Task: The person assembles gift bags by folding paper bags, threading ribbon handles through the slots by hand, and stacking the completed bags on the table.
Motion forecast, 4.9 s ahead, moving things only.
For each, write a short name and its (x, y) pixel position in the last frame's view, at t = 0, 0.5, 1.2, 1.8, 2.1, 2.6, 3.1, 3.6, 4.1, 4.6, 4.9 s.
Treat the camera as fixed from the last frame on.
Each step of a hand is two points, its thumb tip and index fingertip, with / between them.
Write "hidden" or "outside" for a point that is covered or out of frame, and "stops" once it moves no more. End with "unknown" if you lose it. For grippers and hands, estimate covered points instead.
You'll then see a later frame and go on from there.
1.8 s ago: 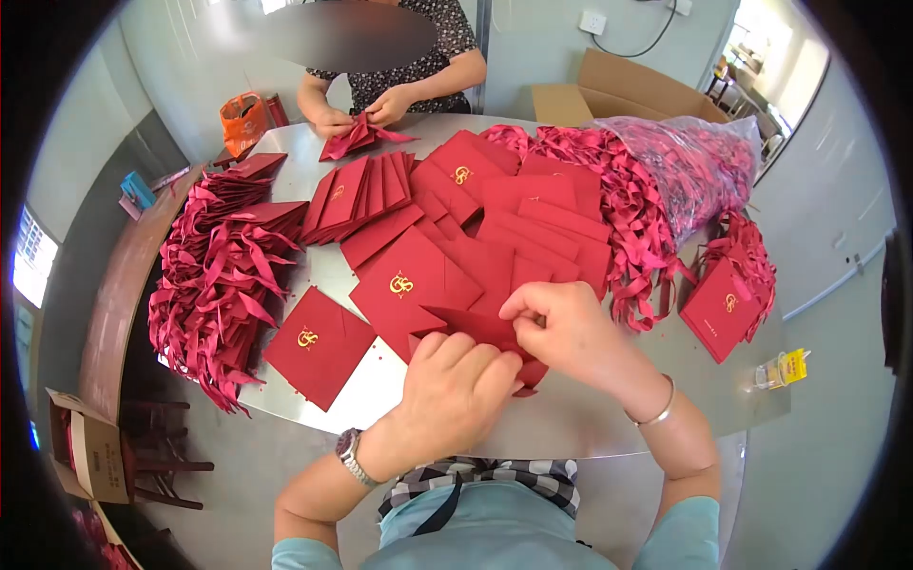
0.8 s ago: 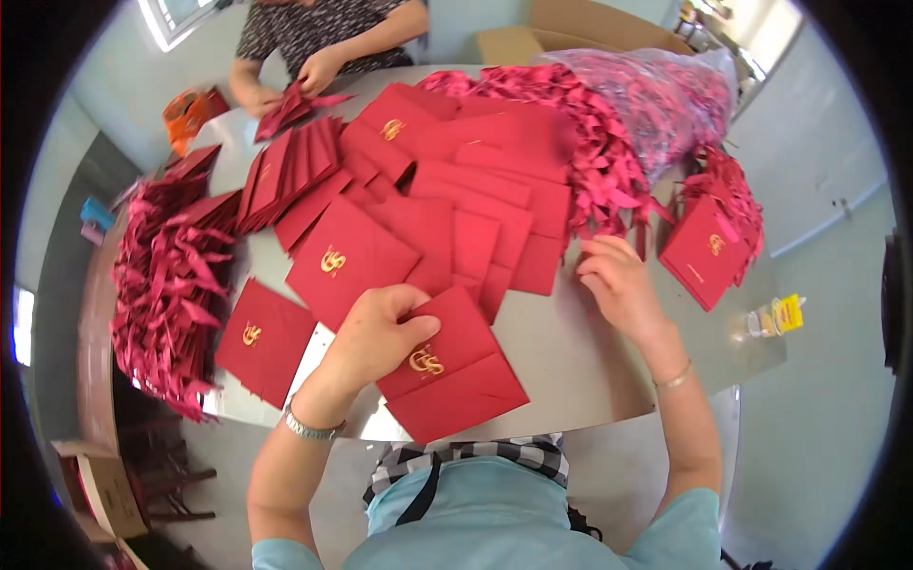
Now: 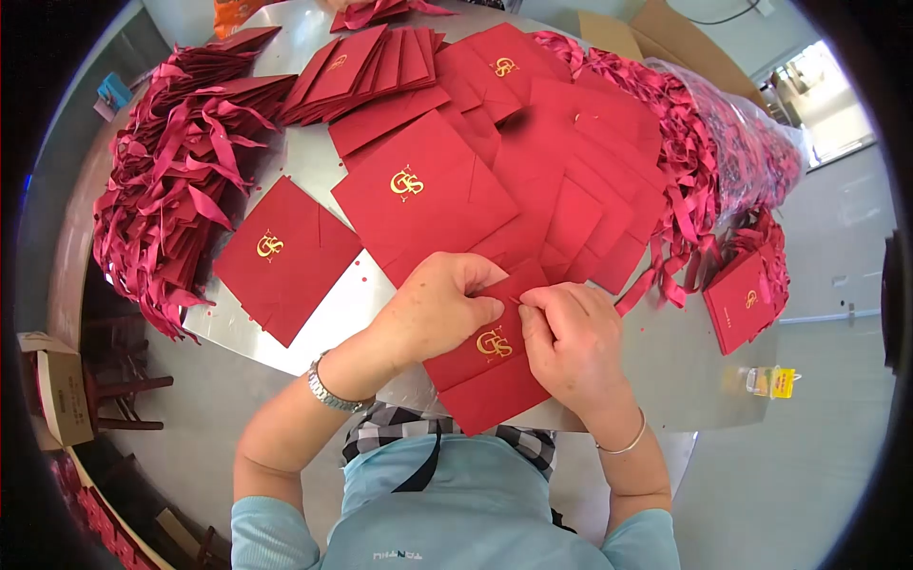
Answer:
red paper gift bag with gold logo: (494, 353) (490, 359) (488, 352) (484, 356) (488, 347) (484, 347) (488, 350) (497, 382) (488, 400) (496, 406) (464, 371)
pink satin ribbon: (628, 296) (624, 289) (604, 286) (591, 283) (600, 282) (582, 279) (596, 283) (631, 293) (637, 308) (519, 334) (516, 323)
left hand: (498, 309)/(510, 296) (486, 308)/(492, 289) (479, 325)/(488, 307) (470, 313)/(481, 294) (468, 311)/(484, 294) (467, 310)/(485, 289) (477, 310)/(490, 285) (505, 311)/(509, 307) (488, 326)/(494, 324) (447, 299)/(454, 301) (421, 269)/(430, 268)
right hand: (528, 307)/(533, 304) (519, 298)/(522, 301) (512, 310)/(516, 308) (498, 309)/(509, 309) (516, 309)/(524, 308) (491, 292)/(504, 292) (492, 295)/(498, 266) (502, 328)/(529, 299) (503, 346)/(520, 319) (524, 353)/(542, 329) (526, 336)/(533, 307)

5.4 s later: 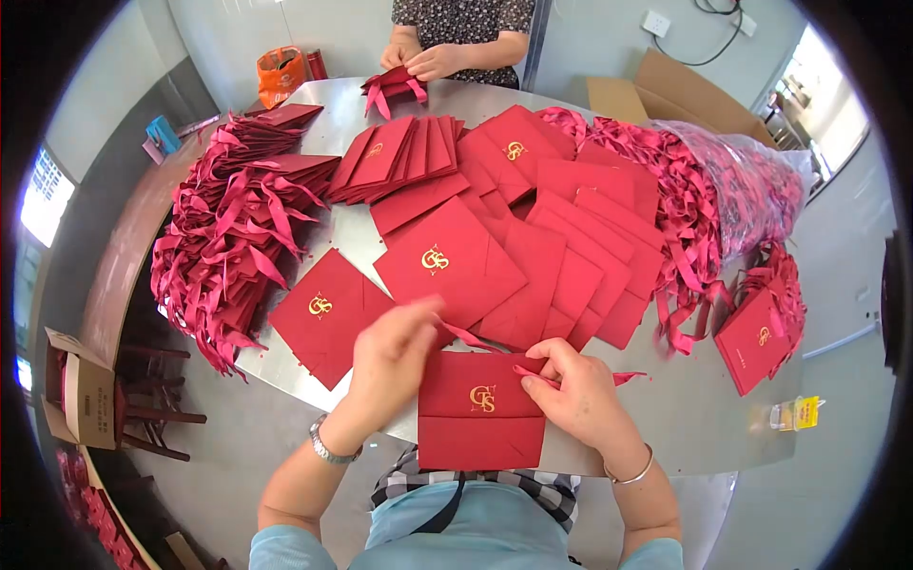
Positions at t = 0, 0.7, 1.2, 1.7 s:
red paper gift bag with gold logo: (481, 409) (508, 414) (514, 402) (511, 403)
pink satin ribbon: (531, 373) (556, 378) (607, 390) (595, 372)
left hand: (430, 324)/(437, 306) (463, 377)/(460, 378) (469, 358)/(466, 360) (472, 367)/(470, 366)
right hand: (528, 382)/(537, 359) (575, 390)/(581, 358) (680, 478)/(688, 424) (673, 393)/(670, 370)

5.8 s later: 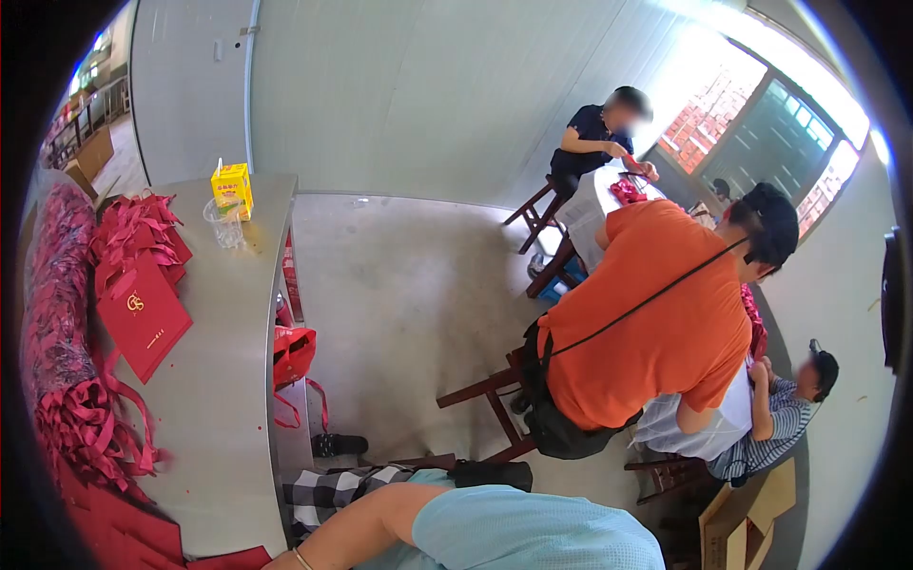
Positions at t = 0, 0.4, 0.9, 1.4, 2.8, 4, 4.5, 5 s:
red paper gift bag with gold logo: hidden hidden hidden hidden outside outside outside (235, 549)
pink satin ribbon: hidden hidden hidden hidden outside outside outside (211, 559)

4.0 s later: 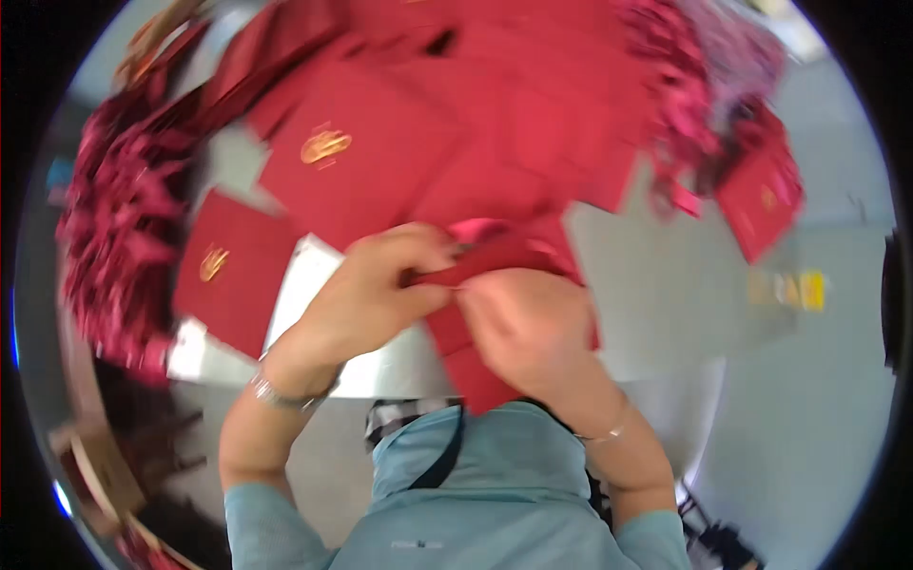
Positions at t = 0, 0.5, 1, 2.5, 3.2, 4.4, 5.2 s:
red paper gift bag with gold logo: (506, 316) (553, 303) (586, 294) (604, 321) (596, 332) (594, 348) (586, 343)
pink satin ribbon: (549, 254) (569, 256) (585, 258) (660, 289) (656, 290) hidden (685, 294)

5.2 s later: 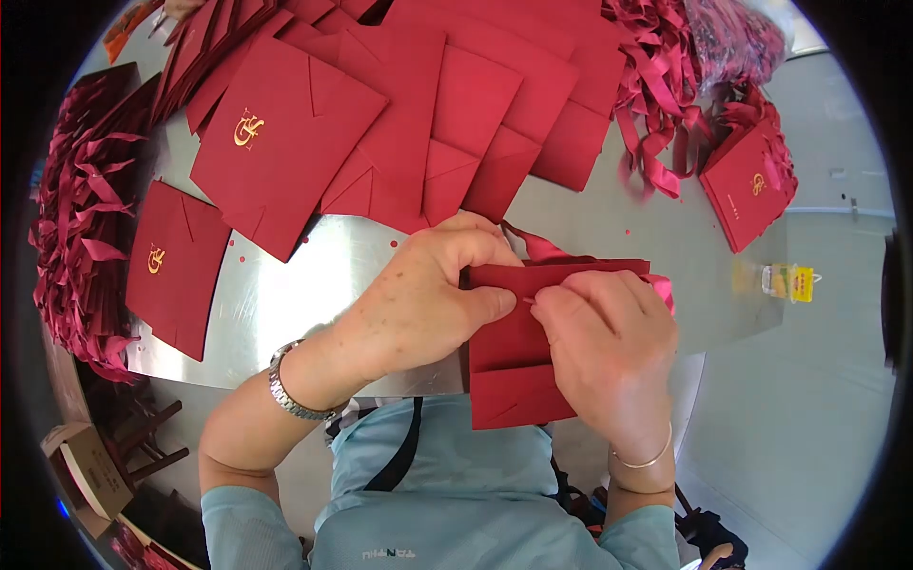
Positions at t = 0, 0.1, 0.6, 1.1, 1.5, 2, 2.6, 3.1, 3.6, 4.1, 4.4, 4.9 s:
red paper gift bag with gold logo: (535, 342) (535, 339) (542, 326) (533, 323) (530, 318) (532, 319) (552, 290) (552, 307) (571, 318) (547, 280) (521, 284) (521, 288)
pink satin ribbon: (659, 291) (653, 287) (627, 276) (638, 279) (630, 270) (625, 262) (613, 249) (609, 236) (634, 277) (620, 275) (560, 292) (469, 285)
left hand: (502, 307)/(519, 281) (503, 306)/(519, 282) (499, 296)/(520, 278) (478, 284)/(495, 272) (478, 286)/(502, 269) (474, 285)/(502, 261) (485, 280)/(495, 265) (490, 280)/(496, 266) (494, 275)/(512, 266) (443, 276)/(454, 280) (399, 276)/(395, 276) (283, 201)/(275, 200)
right hand: (558, 322)/(559, 301) (551, 315)/(556, 304) (527, 297)/(545, 316) (523, 301)/(538, 304) (519, 290)/(536, 299) (527, 284)/(534, 284) (515, 283)/(526, 292) (518, 267)/(535, 248) (506, 313)/(531, 298) (488, 367)/(487, 349) (453, 393)/(442, 366) (455, 389)/(445, 368)

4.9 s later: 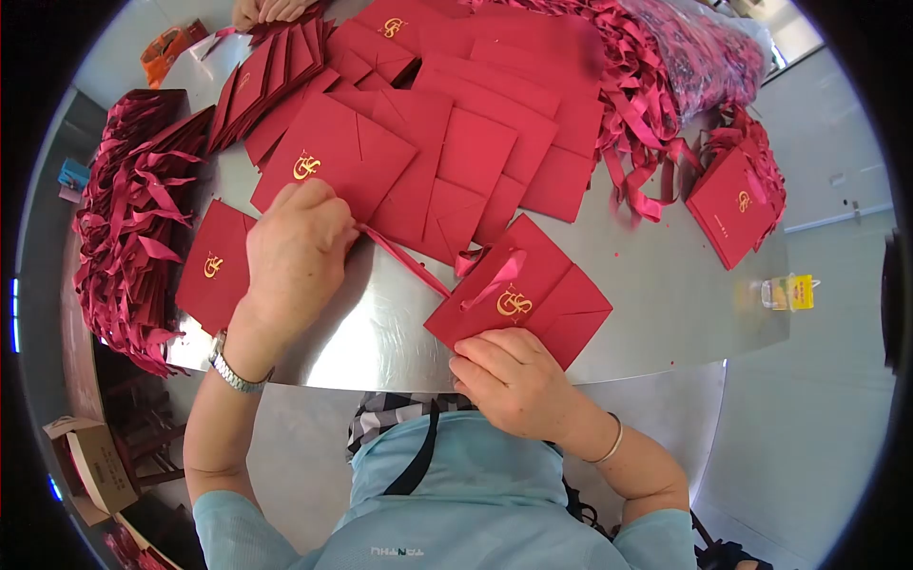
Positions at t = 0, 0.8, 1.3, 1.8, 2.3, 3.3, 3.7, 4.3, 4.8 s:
red paper gift bag with gold logo: (522, 299) (540, 307) (523, 306) (537, 307) (527, 337) (574, 361) (547, 373) (645, 545) (717, 545)
pink satin ribbon: (478, 289) (506, 292) (506, 292) (506, 292) (361, 297) (575, 337) (646, 454) (690, 546) hidden
left hand: (338, 224)/(332, 222) (493, 256)/(492, 258) (468, 213)/(467, 211) (454, 295)/(455, 277) (456, 321)/(465, 276) (495, 343)/(532, 326) (558, 319)/(548, 306) (674, 518)/(687, 517) (719, 528)/(723, 530)
right hand: (468, 386)/(460, 363) (480, 402)/(471, 388) (463, 375)/(491, 307) (478, 366)/(490, 323) (488, 316)/(488, 303) (577, 239)/(581, 250) (622, 273)/(612, 283) (718, 517)/(715, 518) (744, 542)/(747, 542)

